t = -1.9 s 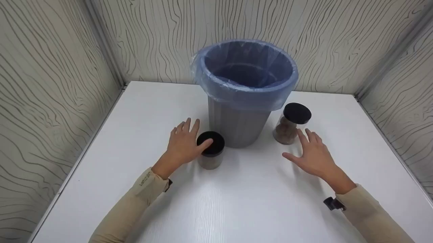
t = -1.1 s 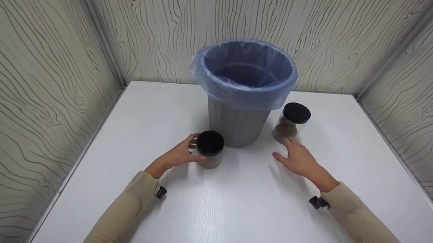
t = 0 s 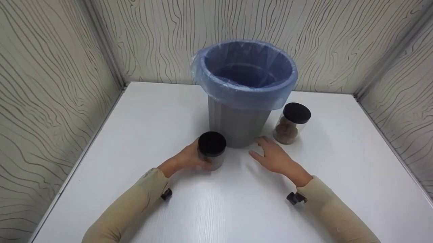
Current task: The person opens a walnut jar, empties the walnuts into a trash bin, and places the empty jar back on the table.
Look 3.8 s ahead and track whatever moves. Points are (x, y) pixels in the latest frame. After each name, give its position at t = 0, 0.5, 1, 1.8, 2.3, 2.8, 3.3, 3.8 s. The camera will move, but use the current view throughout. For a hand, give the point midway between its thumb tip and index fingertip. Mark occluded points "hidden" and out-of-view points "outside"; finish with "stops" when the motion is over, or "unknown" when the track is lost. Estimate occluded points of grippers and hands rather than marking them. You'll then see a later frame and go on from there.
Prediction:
clear plastic jar: (212, 156) (218, 150) (226, 147) (241, 147) (244, 150) stops
black jar lid: (212, 143) (223, 142) (233, 140) (252, 141) (255, 143) stops
bunch of walnuts: hidden (212, 152) (219, 149) (235, 151) (238, 155) stops
left hand: (217, 157) (221, 159) (231, 158) (246, 160) (247, 162) stops

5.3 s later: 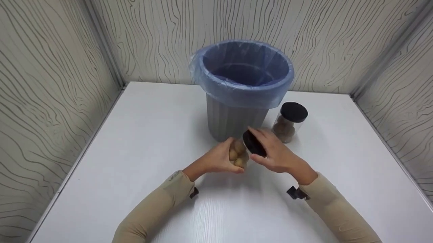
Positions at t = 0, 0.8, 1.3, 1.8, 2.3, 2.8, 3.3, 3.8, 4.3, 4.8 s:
black jar lid: (254, 144) (256, 144) (256, 146) (256, 147) (257, 142) (257, 140) (257, 142) (257, 146) (261, 144) (268, 140)
bunch of walnuts: (237, 154) (239, 154) (238, 156) (237, 157) (238, 153) (239, 151) (238, 153) (237, 155) (235, 155) (228, 152)
left hand: (247, 162) (249, 162) (248, 166) (247, 166) (247, 162) (249, 162) (248, 162) (249, 164) (245, 163) (238, 158)
right hand: (254, 147) (255, 146) (254, 148) (254, 149) (257, 142) (257, 141) (256, 146) (257, 149) (259, 147) (267, 143)

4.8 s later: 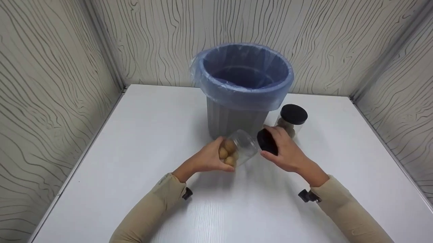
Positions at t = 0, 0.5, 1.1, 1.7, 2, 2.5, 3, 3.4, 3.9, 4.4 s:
clear plastic jar: (237, 150) (229, 144) (227, 141) (227, 141) (227, 141) (226, 140) (226, 139) (224, 137) (221, 132) (214, 127)
black jar lid: (269, 142) (274, 145) (272, 150) stops
bunch of walnuts: (228, 154) (220, 149) (219, 146) (219, 146) (219, 146) (217, 145) (217, 144) (216, 142) (213, 137) (208, 133)
left hand: (238, 161) (231, 156) (229, 153) (229, 153) (229, 154) (228, 153) (228, 152) (227, 149) (224, 144) (218, 138)
right hand: (267, 146) (273, 147) (272, 154) (270, 157) (270, 157) (269, 156) (269, 157) (270, 155) (273, 146) (291, 122)

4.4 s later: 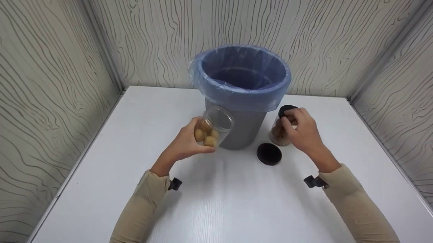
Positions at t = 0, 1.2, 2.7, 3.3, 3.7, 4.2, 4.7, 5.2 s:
clear plastic jar: (213, 128) (198, 109) (199, 73) (201, 59) (200, 58) (197, 58) (199, 57) (205, 55)
bunch of walnuts: (206, 134) (193, 117) (192, 80) (192, 67) (194, 66) (195, 65) (199, 66) (206, 63)
left hand: (217, 139) (201, 123) (202, 86) (199, 73) (197, 70) (195, 65) (197, 58) (198, 53)
right hand: (289, 122) (294, 76) (290, 76) stops

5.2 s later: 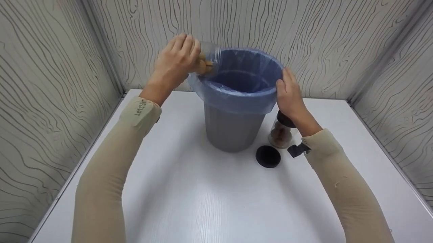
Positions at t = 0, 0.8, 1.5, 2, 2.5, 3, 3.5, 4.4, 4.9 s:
clear plastic jar: (202, 59) (206, 58) (208, 57) (220, 58) (217, 55) (209, 53) (202, 55) (169, 60) (166, 86)
left hand: (196, 56) (198, 54) (199, 53) (212, 51) (209, 50) (205, 54) (200, 61) (176, 73) (174, 97)

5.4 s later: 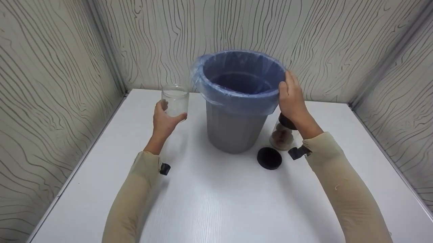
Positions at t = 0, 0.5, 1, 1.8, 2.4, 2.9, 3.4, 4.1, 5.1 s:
clear plastic jar: (175, 101) (177, 114) (179, 120) (178, 122) stops
left hand: (181, 112) (183, 124) (185, 131) (184, 134) (183, 135) (181, 135) (181, 136) (180, 135) (182, 124)

